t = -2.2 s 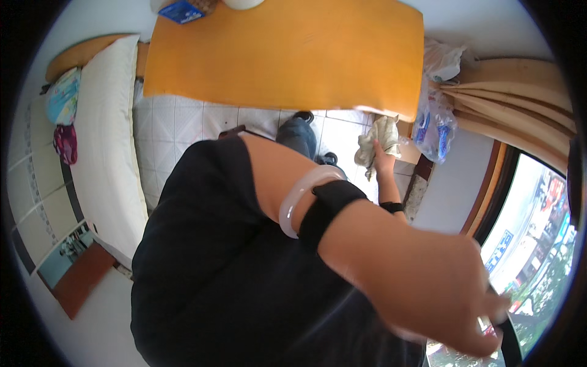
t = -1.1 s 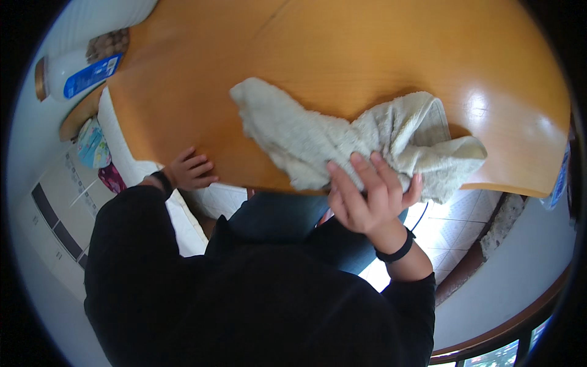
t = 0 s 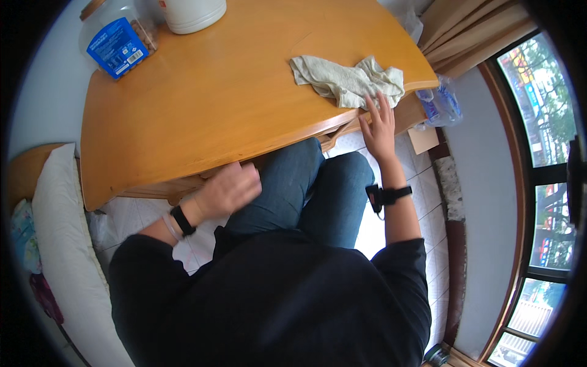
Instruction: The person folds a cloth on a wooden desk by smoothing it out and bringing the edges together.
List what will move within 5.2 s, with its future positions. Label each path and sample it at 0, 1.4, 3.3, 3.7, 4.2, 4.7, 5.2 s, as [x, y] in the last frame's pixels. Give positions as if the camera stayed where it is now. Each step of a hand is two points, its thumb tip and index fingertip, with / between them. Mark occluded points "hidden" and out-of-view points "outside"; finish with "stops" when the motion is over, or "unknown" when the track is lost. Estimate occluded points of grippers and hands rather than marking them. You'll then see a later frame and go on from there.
left hand: [245, 202]/[257, 194] [237, 218]/[245, 217] [243, 211]/[248, 209] [214, 227]/[205, 207] [228, 181]/[230, 189] [375, 137]/[375, 148] [537, 130]/[519, 125]
right hand: [365, 122]/[372, 102] [342, 267]/[340, 274] [380, 196]/[377, 201] [472, 135]/[468, 140] [513, 151]/[507, 154] [511, 175]/[505, 173] [525, 227]/[521, 221]

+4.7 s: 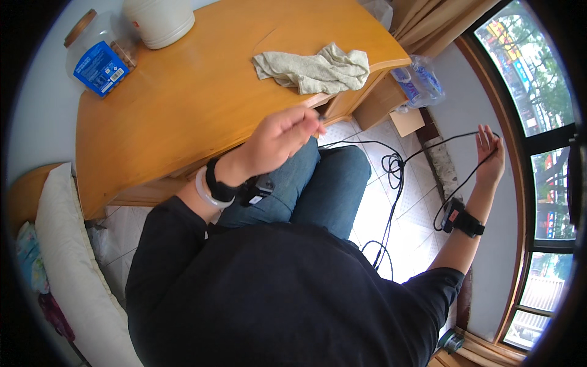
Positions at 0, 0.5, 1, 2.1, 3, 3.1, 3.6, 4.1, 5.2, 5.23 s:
beige cloth towel: [315, 71] [315, 71] [315, 71] [228, 112] [244, 47] [246, 54] [177, 124] [183, 59] [222, 106] [222, 104]
left hand: [317, 110]/[325, 123] [456, 34]/[453, 51] [271, 193]/[290, 164] [213, 141]/[224, 110] [225, 54]/[238, 41] [226, 71]/[235, 57] [161, 136]/[165, 114] [168, 61]/[182, 51] [203, 122]/[216, 93] [202, 117]/[215, 88]
right hand: [500, 142]/[492, 141] [524, 198]/[519, 192] [461, 162]/[466, 159] [249, 109]/[237, 92] [254, 53]/[261, 38] [257, 65]/[261, 49] [197, 120]/[188, 105] [192, 60]/[198, 50] [238, 102]/[238, 87] [237, 96]/[238, 82]

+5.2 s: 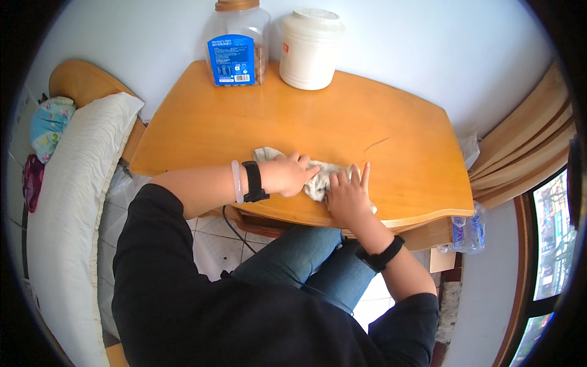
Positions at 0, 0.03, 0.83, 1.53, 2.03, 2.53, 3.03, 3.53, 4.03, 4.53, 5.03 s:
beige cloth towel: [317, 180] [318, 178] [346, 118] [333, 165] [326, 142] [337, 115] [344, 150] [307, 193] [336, 143] [329, 134] [308, 192]
left hand: [293, 181]/[316, 163] [294, 176]/[318, 157] [329, 118]/[344, 109] [307, 156]/[331, 150] [305, 135]/[327, 128] [322, 108]/[335, 102] [317, 140]/[336, 130] [272, 193]/[293, 176] [296, 127]/[317, 118] [303, 122]/[321, 118] [279, 193]/[299, 177]
right hand: [331, 184]/[338, 171] [333, 179]/[340, 166] [350, 127]/[358, 121] [336, 176]/[347, 165] [339, 152]/[343, 141] [345, 131]/[354, 112] [340, 163]/[350, 150] [307, 203]/[313, 186] [327, 154]/[330, 136] [329, 153]/[338, 136] [315, 204]/[321, 193]

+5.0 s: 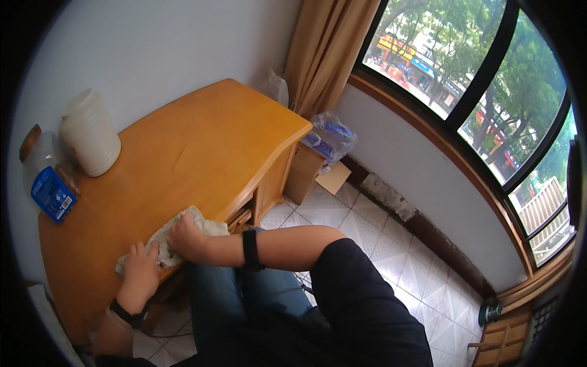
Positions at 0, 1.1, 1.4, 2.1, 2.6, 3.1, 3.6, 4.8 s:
beige cloth towel: [168, 242] [166, 159] [164, 180] [204, 183] [199, 142] [199, 143] [200, 160] [181, 157]
left hand: [150, 263]/[151, 238] [151, 166]/[158, 149] [156, 184]/[163, 170] [188, 185]/[191, 174] [186, 145]/[191, 137] [185, 149]/[191, 141] [183, 172]/[190, 160] [168, 163]/[174, 154]
right hand: [183, 246]/[179, 233] [179, 170]/[178, 154] [186, 186]/[187, 176] [219, 174]/[213, 168] [211, 141]/[208, 132] [210, 145]/[210, 137] [216, 165]/[213, 156] [194, 159]/[192, 149]

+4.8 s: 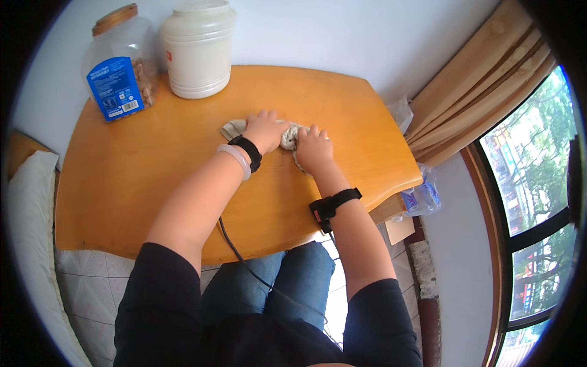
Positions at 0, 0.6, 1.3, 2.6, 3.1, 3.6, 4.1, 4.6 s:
beige cloth towel: [288, 136] [287, 199] [259, 165] [259, 130] [243, 119] [240, 121] [239, 119] [261, 135]
left hand: [272, 134]/[282, 128] [260, 200]/[275, 186] [235, 163]/[245, 146] [222, 111]/[228, 120] [208, 102]/[213, 102] [192, 91]/[197, 93] [191, 88]/[198, 90] [184, 48]/[196, 44]
right hand: [299, 146]/[303, 134] [296, 207]/[301, 198] [270, 168]/[271, 157] [290, 112]/[278, 108] [291, 102]/[283, 101] [303, 102]/[292, 104] [305, 104]/[303, 104] [370, 130]/[372, 121]

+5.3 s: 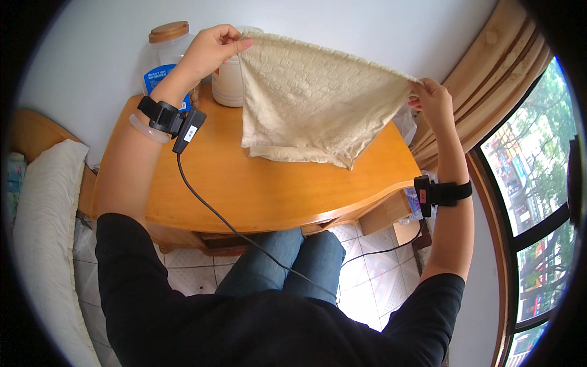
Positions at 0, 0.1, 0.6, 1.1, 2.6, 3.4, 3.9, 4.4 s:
beige cloth towel: [312, 101] [312, 102] [297, 188] [294, 194] [351, 113] [357, 125] [336, 124] [301, 133]
left hand: [250, 41]/[243, 44] [250, 51]/[247, 53] [240, 195]/[242, 189] [240, 189]/[241, 190] [270, 16]/[266, 1] [280, 57]/[278, 32] [247, 36]/[242, 25] [243, 60]/[237, 55]
right hand: [412, 80]/[410, 82] [411, 86]/[408, 86] [352, 223]/[350, 216] [346, 221]/[340, 225] [470, 83]/[467, 69] [464, 104]/[468, 83] [449, 112]/[450, 101] [390, 97]/[396, 96]

